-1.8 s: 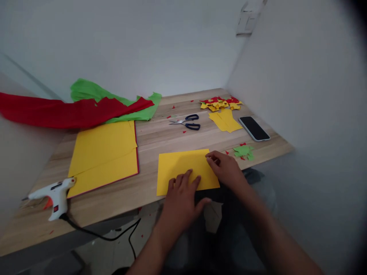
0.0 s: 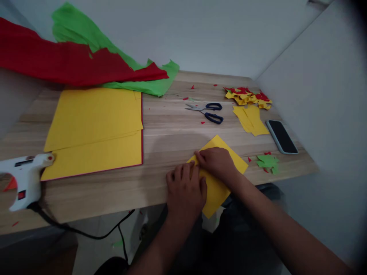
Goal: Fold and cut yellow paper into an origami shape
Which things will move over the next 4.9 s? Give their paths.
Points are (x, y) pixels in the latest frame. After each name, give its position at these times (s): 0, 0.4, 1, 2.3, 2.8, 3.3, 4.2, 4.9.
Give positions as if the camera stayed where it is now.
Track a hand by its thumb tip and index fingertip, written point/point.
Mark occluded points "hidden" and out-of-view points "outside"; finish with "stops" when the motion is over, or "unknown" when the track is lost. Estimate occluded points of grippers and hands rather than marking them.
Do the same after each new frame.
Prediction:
yellow paper sheet: (214, 179) (214, 178) (214, 178) (211, 178) (211, 175) (210, 176) (208, 174) (211, 178)
left hand: (202, 177)/(199, 167) (201, 177)/(200, 167) (201, 177)/(200, 166) (195, 158)/(194, 157) (195, 158)/(194, 157) (195, 158)/(194, 157) (194, 157)/(193, 156) (192, 153)/(193, 155)
right hand: (196, 151)/(203, 162) (201, 148)/(206, 159) (205, 146)/(209, 156) (211, 144)/(221, 148) (222, 136)/(229, 141) (205, 145)/(213, 153) (211, 140)/(219, 146) (224, 200)/(214, 194)

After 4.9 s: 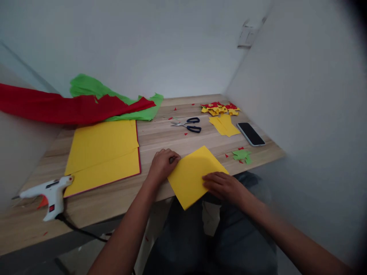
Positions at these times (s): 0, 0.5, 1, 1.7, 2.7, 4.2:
yellow paper sheet: (196, 175) (201, 177) (203, 173) (209, 202) (193, 187) (178, 172)
left hand: (179, 158)/(180, 159) (193, 170)/(188, 170) (205, 181)/(197, 191) (197, 178)/(193, 188) (175, 179)/(160, 167) (189, 203)/(194, 191)
right hand: (210, 192)/(201, 188) (200, 176)/(207, 179) (207, 206)/(210, 194) (199, 186)/(200, 180) (222, 179)/(214, 171) (200, 199)/(203, 184)

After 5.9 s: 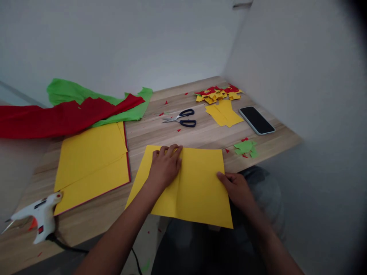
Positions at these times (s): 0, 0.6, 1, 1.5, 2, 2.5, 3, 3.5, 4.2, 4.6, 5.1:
yellow paper sheet: (181, 183) (180, 186) (180, 187) (179, 187) (178, 188) (178, 188) (178, 188) (178, 188) (179, 187) (184, 166) (182, 168)
right hand: (216, 173)/(217, 188) (213, 179)/(217, 195) (212, 181)/(220, 197) (215, 179)/(220, 196) unknown

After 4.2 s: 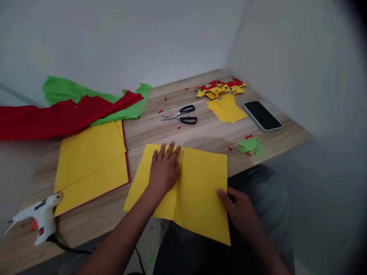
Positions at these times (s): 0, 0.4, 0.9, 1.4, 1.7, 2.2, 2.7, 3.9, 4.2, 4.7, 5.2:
yellow paper sheet: (179, 187) (184, 165) (183, 167) (183, 167) (181, 159) (182, 160) (185, 160) (190, 160) (193, 158) (198, 149) (200, 150)
right hand: (218, 186)/(213, 195) (217, 147)/(219, 155) (218, 154)/(219, 160) (219, 153)/(221, 160) (219, 149)/(220, 154) (218, 153)/(221, 158) (218, 154)/(222, 159) (222, 165)/(225, 170) (220, 160)/(224, 164) (219, 155)/(223, 155) (222, 156)/(224, 153)

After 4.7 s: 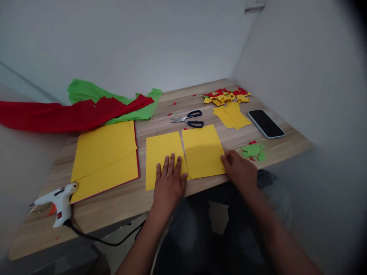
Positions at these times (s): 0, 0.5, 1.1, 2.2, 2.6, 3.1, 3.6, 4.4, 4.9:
yellow paper sheet: (204, 151) (205, 153) (207, 151) (207, 152) (192, 166) (191, 169) (188, 164) (188, 162) (182, 161)
yellow paper half sheet: (165, 157) (165, 159) (164, 160) (105, 165) (108, 152) stops
left hand: (183, 174)/(179, 158) (183, 174)/(180, 158) (188, 182)/(178, 163) (115, 162)/(121, 151) (167, 170)/(176, 157) (178, 157)/(181, 145) (183, 181)/(182, 179) (179, 169)/(178, 171) (212, 181)/(208, 160)
right hand: (223, 158)/(227, 159) (226, 159)/(228, 157) (229, 157)/(230, 158) (233, 164)/(229, 166) (198, 200)/(195, 179) (205, 192)/(195, 188) (213, 171)/(214, 175) (208, 158)/(211, 162) (209, 158)/(212, 162)

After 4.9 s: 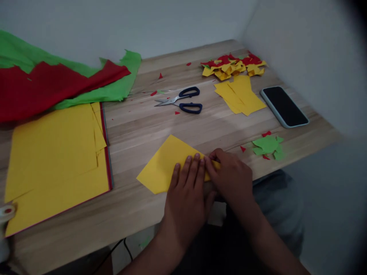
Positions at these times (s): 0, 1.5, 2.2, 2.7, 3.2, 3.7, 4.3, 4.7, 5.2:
yellow paper sheet: (172, 163) (174, 160) (175, 160) (179, 188) (207, 218) outside outside outside outside
left hand: (214, 190)/(208, 161) (210, 185)/(209, 162) (213, 192)/(208, 163) (215, 190)/(206, 168) (198, 211)/(192, 185) outside/(209, 266) outside/(196, 274) outside/(181, 272) outside
right hand: (209, 157)/(212, 162) (215, 161)/(214, 160) (226, 194)/(220, 181) (233, 200)/(227, 188) (220, 226)/(219, 197) outside/(250, 273) outside/(254, 261) (256, 264)/(240, 263) outside

